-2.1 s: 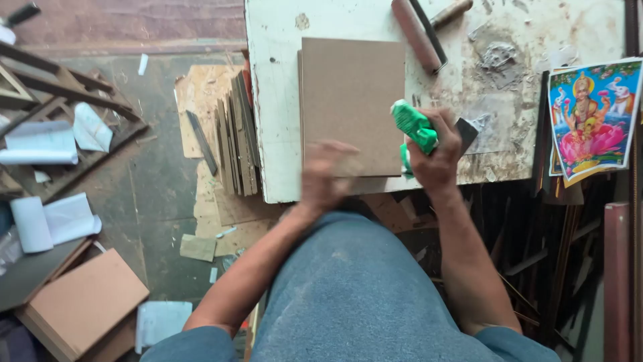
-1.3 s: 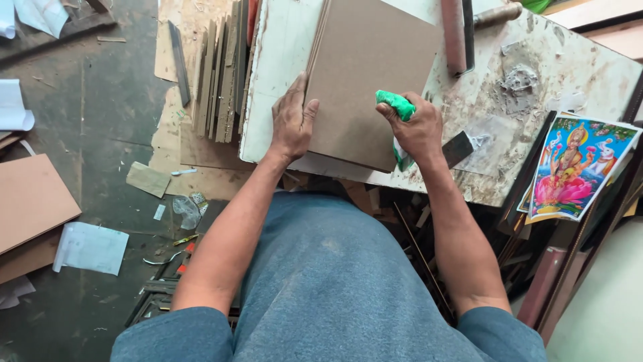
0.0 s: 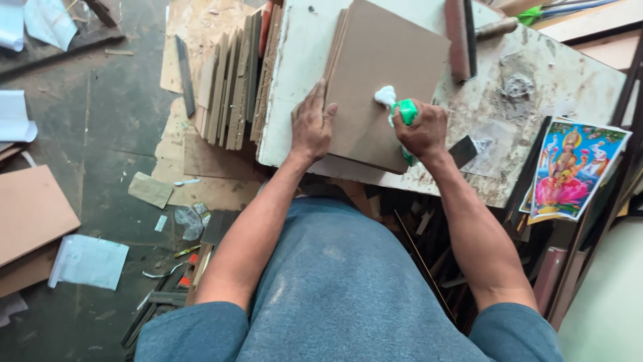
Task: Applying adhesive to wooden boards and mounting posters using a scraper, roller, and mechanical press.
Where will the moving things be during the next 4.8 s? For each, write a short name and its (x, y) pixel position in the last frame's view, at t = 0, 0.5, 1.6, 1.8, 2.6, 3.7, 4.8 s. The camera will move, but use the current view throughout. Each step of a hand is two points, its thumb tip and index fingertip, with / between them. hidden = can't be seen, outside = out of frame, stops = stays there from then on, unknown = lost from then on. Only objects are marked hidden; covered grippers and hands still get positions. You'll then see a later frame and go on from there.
green glue pouch: (405, 117) (392, 124) (566, 73) stops
flat dark scraper card: (462, 152) (462, 152) (462, 152) (462, 146) (483, 136) (527, 160) (468, 127)
left hand: (333, 105)/(321, 80) (332, 101)/(320, 78) (467, 141)/(471, 120) (455, 139)/(446, 126) (441, 155)/(465, 118) (444, 162)/(463, 122) (291, 125)/(342, 109)
right hand: (394, 109)/(403, 113) (391, 130)/(399, 139) (443, 170)/(469, 147) (447, 163)/(472, 144) (490, 145)/(489, 133) (536, 166)/(535, 154) (470, 129)/(467, 112)

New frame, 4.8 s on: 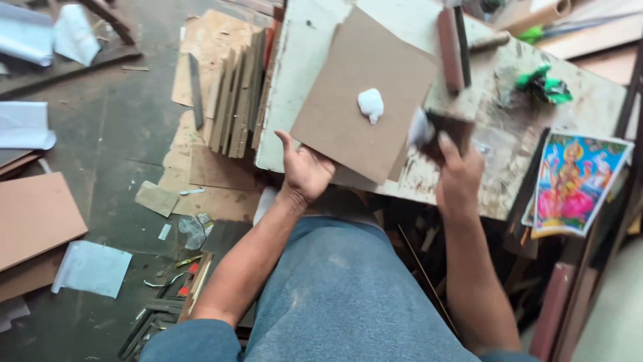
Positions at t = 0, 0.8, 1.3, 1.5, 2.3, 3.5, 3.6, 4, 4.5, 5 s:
brown fibreboard panel: (364, 98) (368, 97) (381, 92) (378, 89) (376, 89) (376, 94) (373, 87) (363, 80) (358, 73) (358, 77)
flat dark scraper card: (442, 135) (376, 77) (321, 141) (348, 74) (314, 143) (362, 64) (318, 129) (321, 152) (381, 127) (393, 103)
left hand: (275, 130)/(326, 117) (292, 127)/(332, 115) (320, 129)/(345, 120) (306, 128)/(351, 117) (309, 132)/(343, 127) (299, 127)/(337, 113) (298, 138)/(334, 137) (288, 116)/(332, 108) (283, 113)/(328, 98) (299, 115)/(332, 104)
right hand: (444, 137)/(442, 121) (375, 88)/(363, 69) (329, 128)/(316, 113) (351, 100)/(341, 89) (339, 143)/(331, 123) (345, 120)/(327, 110) (352, 116)/(331, 105) (369, 104)/(355, 98) (387, 120)/(370, 110) (391, 122)/(382, 107)

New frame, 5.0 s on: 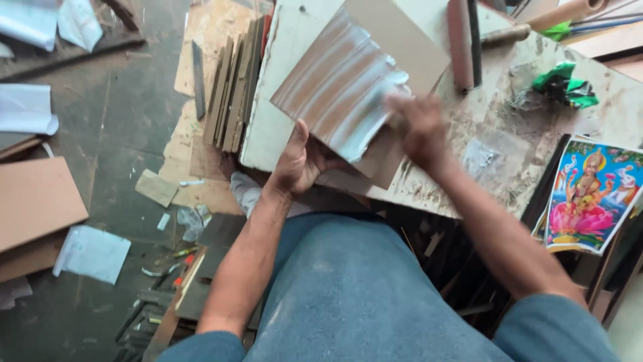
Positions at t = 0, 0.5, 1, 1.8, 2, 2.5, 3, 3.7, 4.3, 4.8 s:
brown fibreboard panel: (362, 80) (363, 73) (365, 82) (371, 84) (372, 79) (372, 86) (367, 78) (370, 82) (354, 120) (365, 117)
flat dark scraper card: (397, 109) (356, 186) (387, 173) (399, 102) (360, 180) (416, 109) (419, 78) (405, 113) (448, 47) (425, 189)
left hand: (298, 121)/(334, 108) (297, 116)/(331, 105) (302, 117)/(334, 105) (305, 117)/(338, 106) (304, 115)/(337, 103) (306, 119)/(333, 106) (303, 112)/(334, 101) (304, 116)/(331, 101) (272, 139)/(306, 130) (320, 127)/(351, 120)
right hand: (394, 128)/(386, 113) (370, 171)/(357, 167) (400, 158)/(375, 161) (400, 122)/(388, 116) (369, 167)/(359, 164) (421, 115)/(409, 110) (425, 88)/(420, 77) (416, 115)/(406, 102) (469, 45)/(470, 28) (442, 189)/(428, 174)

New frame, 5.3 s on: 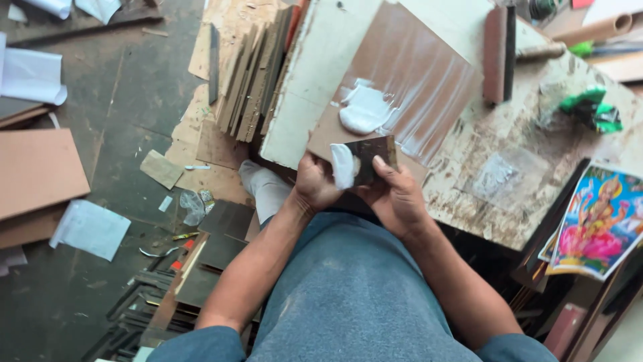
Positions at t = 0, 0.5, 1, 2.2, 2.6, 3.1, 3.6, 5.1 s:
brown fibreboard panel: (394, 101) (385, 93) (385, 95) (381, 86) (378, 83) (377, 87) (385, 83) (407, 94)
flat dark scraper card: (363, 161) (333, 112) (306, 163) (333, 177) (348, 180) (400, 158) (446, 96) (517, 122)
left hand: (322, 132)/(361, 128) (298, 125)/(347, 113) (305, 127)/(346, 117) (300, 121)/(349, 113) (304, 119)/(345, 106) (309, 120)/(355, 115) (324, 128)/(361, 120) (325, 124)/(356, 114)
right hand: (383, 157)/(367, 146) (344, 124)/(328, 109) (311, 165)/(294, 145) (344, 165)/(334, 156) (351, 177)/(345, 168) (413, 149)/(400, 139) (455, 99)/(446, 84) (526, 126)/(520, 117)

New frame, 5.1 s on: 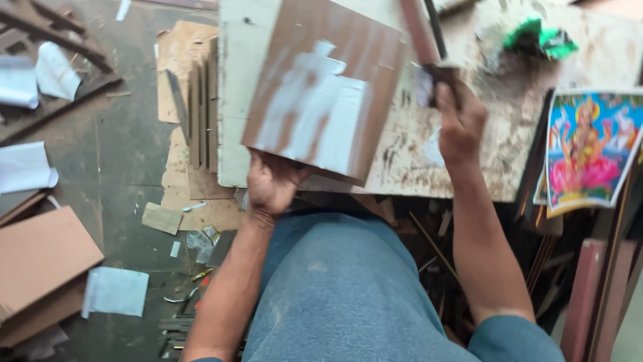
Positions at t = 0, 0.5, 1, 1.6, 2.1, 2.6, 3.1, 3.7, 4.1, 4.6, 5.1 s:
brown fibreboard panel: (323, 88) (304, 95) (298, 90) (302, 94) (292, 86) (298, 93) (298, 89) (297, 78) (299, 87) (297, 93) (307, 98)
flat dark scraper card: (437, 85) (340, 6) (286, 141) (273, 185) (275, 154) (292, 138) (306, 122) (314, 188) (342, 157) (398, 80) (317, 22)
left hand: (250, 144)/(283, 123) (237, 156)/(286, 128) (232, 159)/(283, 130) (239, 158)/(278, 136) (231, 153)/(272, 125) (233, 154)/(274, 128) (245, 152)/(278, 128) (254, 148)/(277, 125) (242, 149)/(275, 128) (245, 156)/(274, 132) (255, 152)/(287, 139)
right hand: (445, 87)/(440, 78) (340, 9)/(342, 2) (294, 160)/(284, 133) (280, 168)/(262, 164) (296, 148)/(273, 147) (306, 147)/(296, 133) (323, 130)/(316, 122) (326, 172)/(311, 174) (345, 184)/(334, 162) (404, 98)/(399, 72) (318, 25)/(318, 17)

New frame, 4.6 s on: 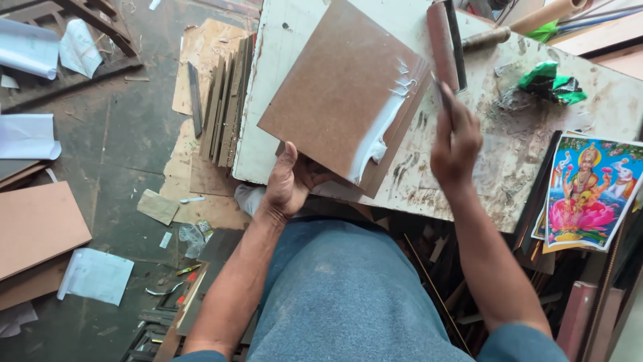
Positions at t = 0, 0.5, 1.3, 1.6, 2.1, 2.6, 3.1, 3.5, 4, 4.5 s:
brown fibreboard panel: (344, 93) (350, 100) (349, 90) (343, 96) (342, 98) (349, 88) (353, 92) (339, 88) (351, 95) (364, 96)
flat dark scraper card: (441, 95) (370, 31) (323, 151) (409, 60) (402, 87) (354, 180) (413, 151) (419, 58) (373, 191) (470, 163)
left hand: (287, 144)/(312, 127) (293, 143)/(322, 136) (280, 143)/(319, 133) (285, 146)/(314, 131) (281, 148)/(314, 132) (294, 137)/(323, 125) (292, 138)/(313, 127) (295, 139)/(312, 129) (304, 139)/(323, 129) (323, 158)/(332, 164)
right hand: (444, 112)/(444, 87) (371, 34)/(371, 27) (330, 164)/(317, 146) (417, 64)/(412, 57) (410, 91)/(406, 95) (378, 174)/(361, 171) (421, 159)/(413, 142) (425, 61)/(421, 45) (387, 185)/(368, 178) (465, 178)/(469, 166)

